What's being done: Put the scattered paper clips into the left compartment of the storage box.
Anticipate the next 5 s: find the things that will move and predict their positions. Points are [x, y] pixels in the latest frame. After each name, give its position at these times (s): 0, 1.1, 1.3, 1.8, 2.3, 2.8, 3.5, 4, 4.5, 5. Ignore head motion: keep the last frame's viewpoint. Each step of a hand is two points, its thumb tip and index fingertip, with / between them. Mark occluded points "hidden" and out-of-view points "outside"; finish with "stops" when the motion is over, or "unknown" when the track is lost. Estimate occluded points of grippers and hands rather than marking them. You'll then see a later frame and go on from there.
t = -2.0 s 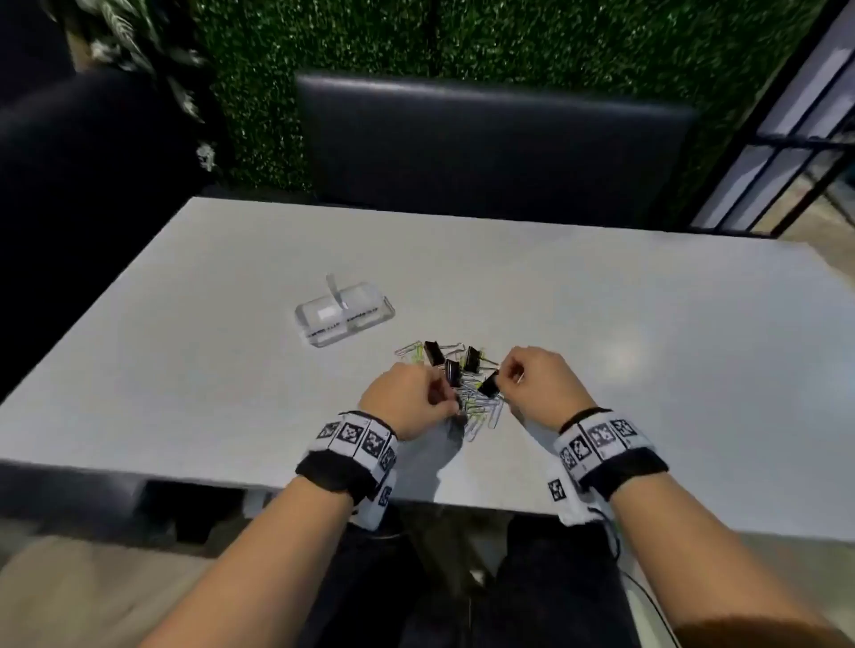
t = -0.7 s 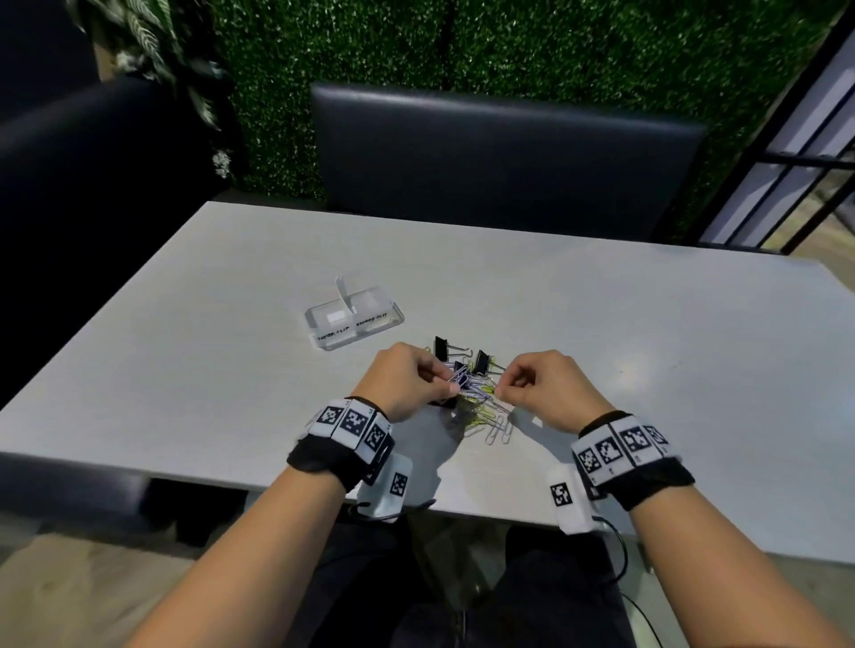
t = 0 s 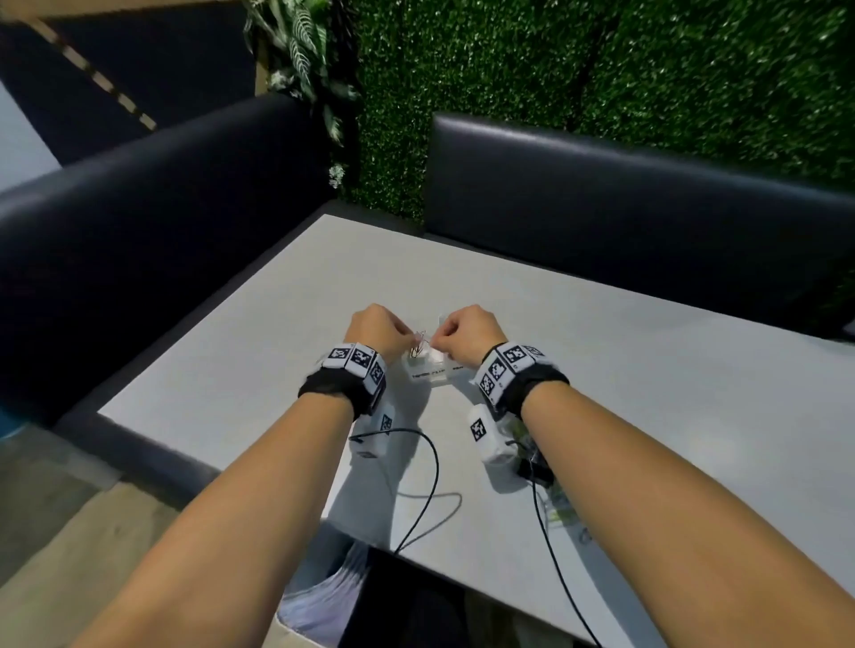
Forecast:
left hand: [420, 336]/[412, 339] [567, 511]/[567, 496] [565, 507]/[572, 500] [556, 501]/[558, 497] [566, 503]/[568, 498] [511, 414]/[506, 410] [511, 408]/[507, 402] [581, 525]/[563, 479] [559, 476]/[570, 472] [565, 463]/[567, 459]
right hand: [436, 343]/[438, 346] [595, 526]/[605, 521] [608, 515]/[604, 524] [634, 517]/[628, 530] [590, 505]/[602, 507] [563, 428]/[562, 434] [554, 391]/[552, 389] [585, 530]/[594, 488] [596, 483]/[594, 488] [616, 471]/[616, 471]

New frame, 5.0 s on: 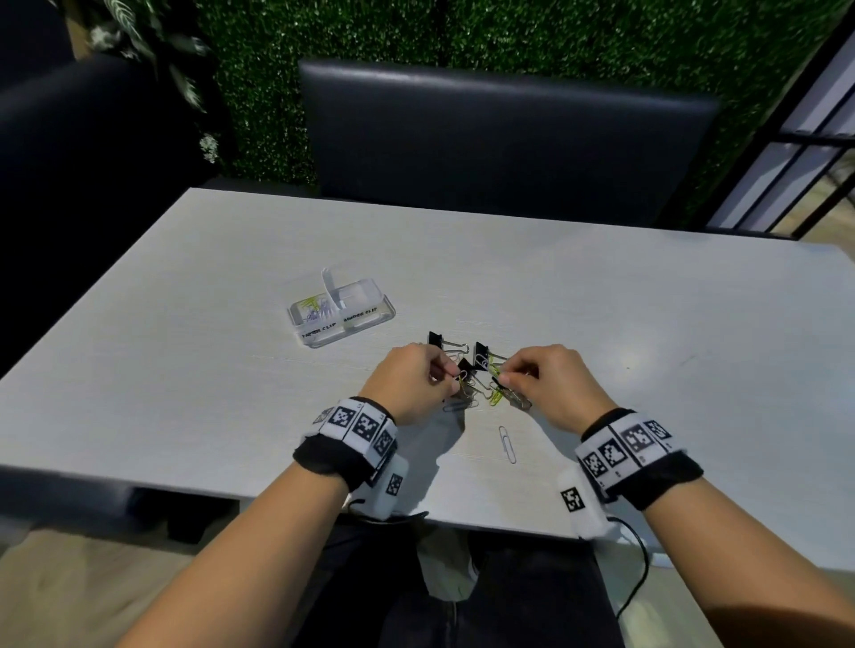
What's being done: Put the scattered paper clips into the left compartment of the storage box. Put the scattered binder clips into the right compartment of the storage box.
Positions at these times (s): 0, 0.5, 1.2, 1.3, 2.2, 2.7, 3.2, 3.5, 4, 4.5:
black binder clip: [436, 341] [436, 341] [436, 341] [436, 341] [436, 341] [434, 338] [437, 337] [440, 316] [432, 322] [432, 322]
black binder clip: [481, 355] [481, 355] [481, 355] [480, 357] [552, 352] hidden hidden hidden hidden hidden
black binder clip: [465, 366] [465, 366] [465, 366] [465, 366] [465, 366] [465, 366] [465, 366] [476, 342] [492, 313] [517, 328]
black binder clip: [504, 380] [504, 380] [504, 380] [504, 380] [504, 380] [503, 372] hidden hidden hidden [490, 315]
black binder clip: [427, 393] [427, 393] [427, 393] [436, 391] [365, 361] hidden hidden hidden hidden [352, 375]
left hand: [456, 382]/[457, 378] [312, 288]/[307, 287] [428, 371]/[421, 357] [438, 394]/[429, 370] [371, 370]/[356, 361] [443, 352]/[428, 327] [444, 345]/[436, 335] [450, 327]/[435, 312] [414, 349]/[415, 347] [519, 413]/[487, 392]
right hand: [501, 377]/[501, 378] [351, 296]/[354, 300] [472, 329]/[470, 333] [479, 357]/[480, 350] [550, 366]/[562, 349] [481, 380]/[508, 363] [512, 325]/[521, 316] [459, 367]/[481, 342] [482, 328]/[501, 312] [516, 392]/[532, 389]

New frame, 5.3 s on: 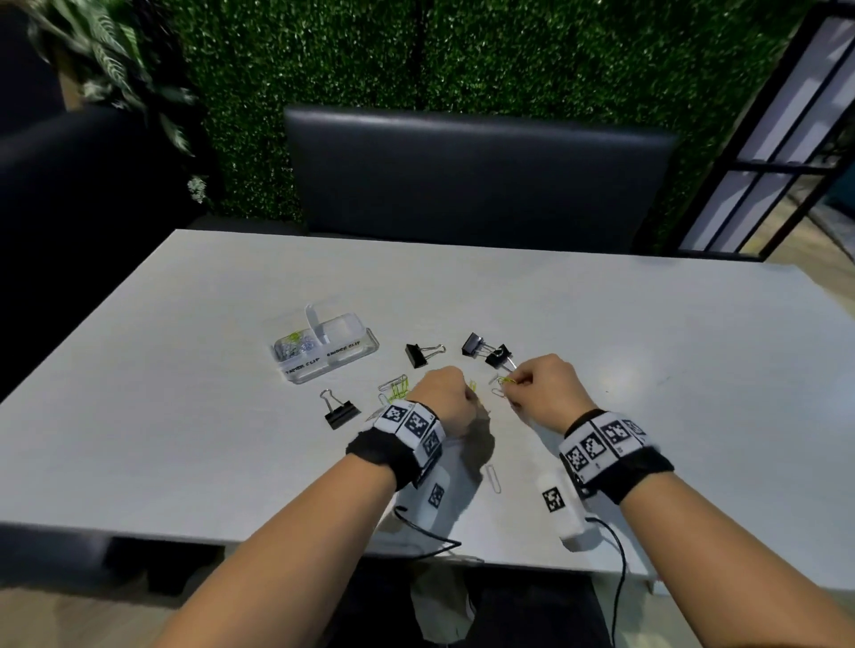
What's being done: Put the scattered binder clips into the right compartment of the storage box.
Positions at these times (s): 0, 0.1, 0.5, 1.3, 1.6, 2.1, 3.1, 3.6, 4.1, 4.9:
bunch of colored paper clips: [395, 390] [400, 392] [417, 396] [437, 402] [439, 405] stops
left hand: [466, 403]/[466, 409] [435, 387]/[449, 396] [292, 318]/[296, 329] [443, 443]/[431, 398] [433, 435]/[417, 383] [428, 406]/[432, 395] [298, 317]/[293, 315] [374, 344]/[378, 342] [430, 428]/[426, 386] [421, 402]/[426, 402]
right hand: [509, 387]/[509, 399] [483, 373]/[485, 383] [326, 326]/[331, 334] [489, 491]/[474, 400] [460, 423]/[472, 375] [455, 397]/[460, 399] [325, 333]/[327, 338] [426, 342]/[414, 343] [469, 407]/[459, 380] [460, 396]/[463, 404]

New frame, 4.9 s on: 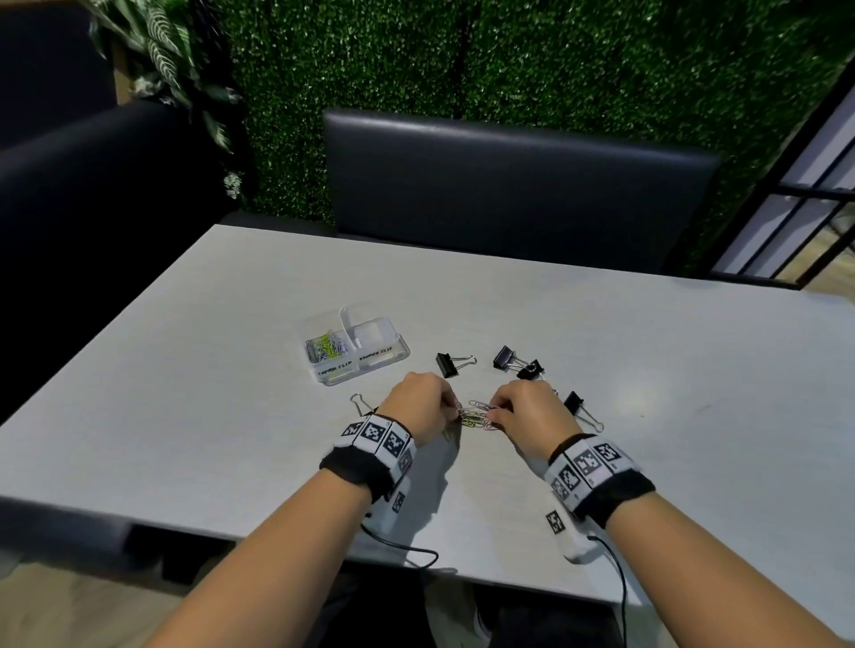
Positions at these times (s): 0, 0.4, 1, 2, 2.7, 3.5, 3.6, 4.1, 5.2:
bunch of colored paper clips: [474, 417] [458, 420] hidden [474, 417] [460, 409] [323, 328] [328, 348] stops
left hand: [450, 412]/[456, 413] [390, 358]/[388, 361] [323, 321]/[318, 321] [459, 427]/[466, 409] [447, 414]/[443, 412] [329, 333]/[321, 336] [336, 336]/[320, 334] [452, 418]/[442, 413] [426, 376]/[428, 398]
right hand: [491, 409]/[493, 417] [440, 363]/[442, 365] [337, 343]/[349, 338] [498, 424]/[495, 409] [505, 402]/[502, 413] [332, 337]/[341, 344] [347, 331]/[349, 339] [508, 408]/[508, 410] [501, 413]/[492, 407]

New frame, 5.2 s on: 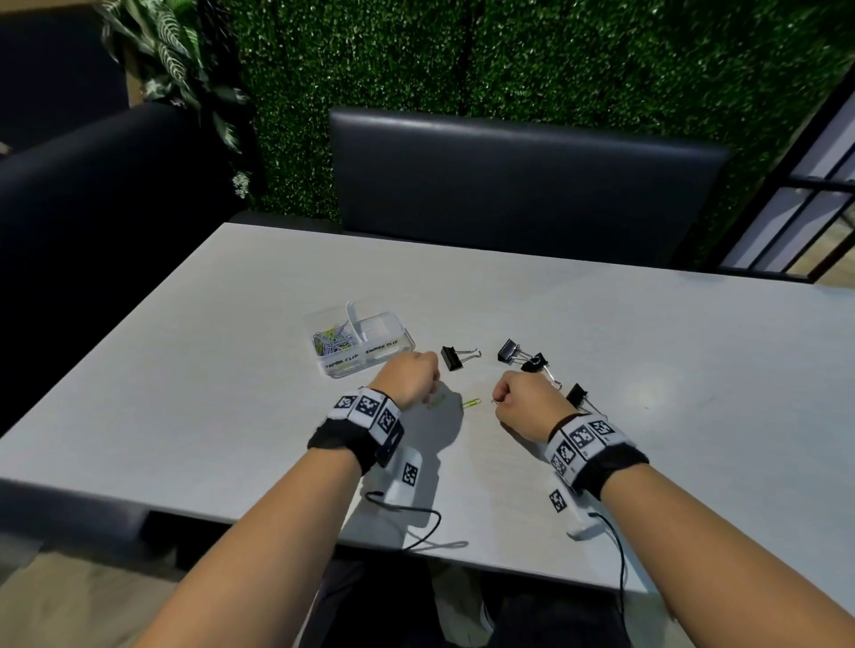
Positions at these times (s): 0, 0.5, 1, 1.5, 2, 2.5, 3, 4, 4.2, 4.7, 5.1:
black binder clip: [452, 358] [452, 358] [452, 358] [452, 358] [452, 358] [452, 358] [449, 355] [443, 348] [442, 353] [415, 303] [371, 314]
left hand: [431, 367]/[432, 389] [429, 392]/[421, 393] [428, 403]/[424, 398] [444, 380]/[456, 391] [444, 355]/[432, 375] [425, 358]/[446, 396] [324, 291]/[349, 316] [397, 410]/[376, 387] [382, 415]/[370, 404] [381, 293]/[371, 292] [341, 284]/[353, 282]
right hand: [505, 404]/[496, 399] [511, 378]/[502, 384] [463, 405]/[482, 406] [513, 388]/[496, 391] [464, 426]/[485, 428] [455, 453]/[471, 458] [365, 298]/[363, 316] [437, 367]/[437, 335] [442, 373]/[447, 357] [407, 317]/[416, 296] [369, 323]/[372, 300]

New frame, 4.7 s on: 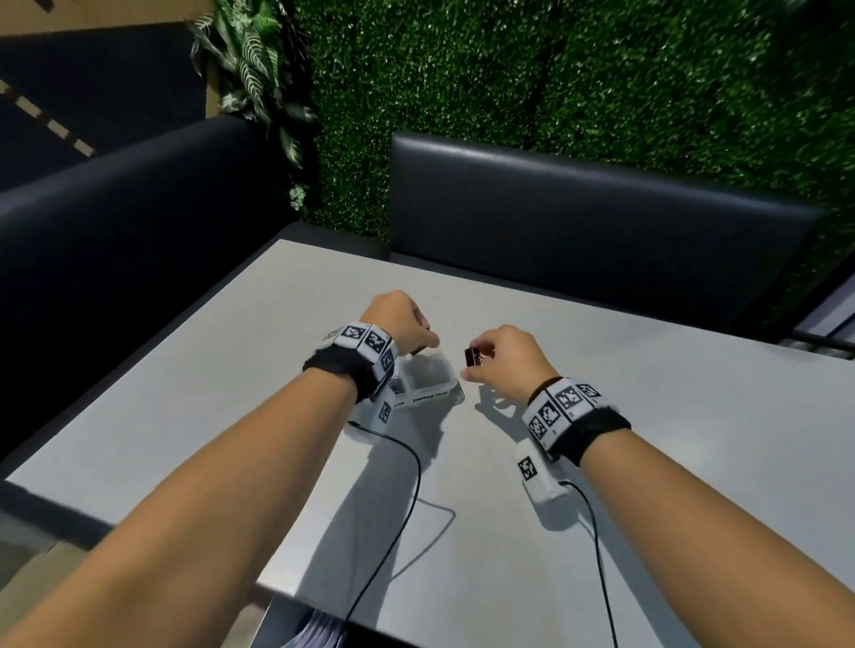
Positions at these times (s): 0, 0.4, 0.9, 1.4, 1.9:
black binder clip: [473, 357] [423, 362] [426, 364] [426, 364] hidden
black binder clip: [600, 439] [600, 439] [600, 439] [600, 439] [556, 404]
black binder clip: [570, 420] [570, 420] [570, 420] [568, 422] [468, 335]
left hand: [439, 343]/[428, 340] [396, 327]/[407, 323] [569, 417]/[581, 401] [568, 430]/[575, 418] [483, 348]/[476, 330]
right hand: [464, 372]/[474, 348] [422, 373]/[426, 347] [602, 461]/[622, 436] [632, 436]/[631, 431] [547, 414]/[550, 404]

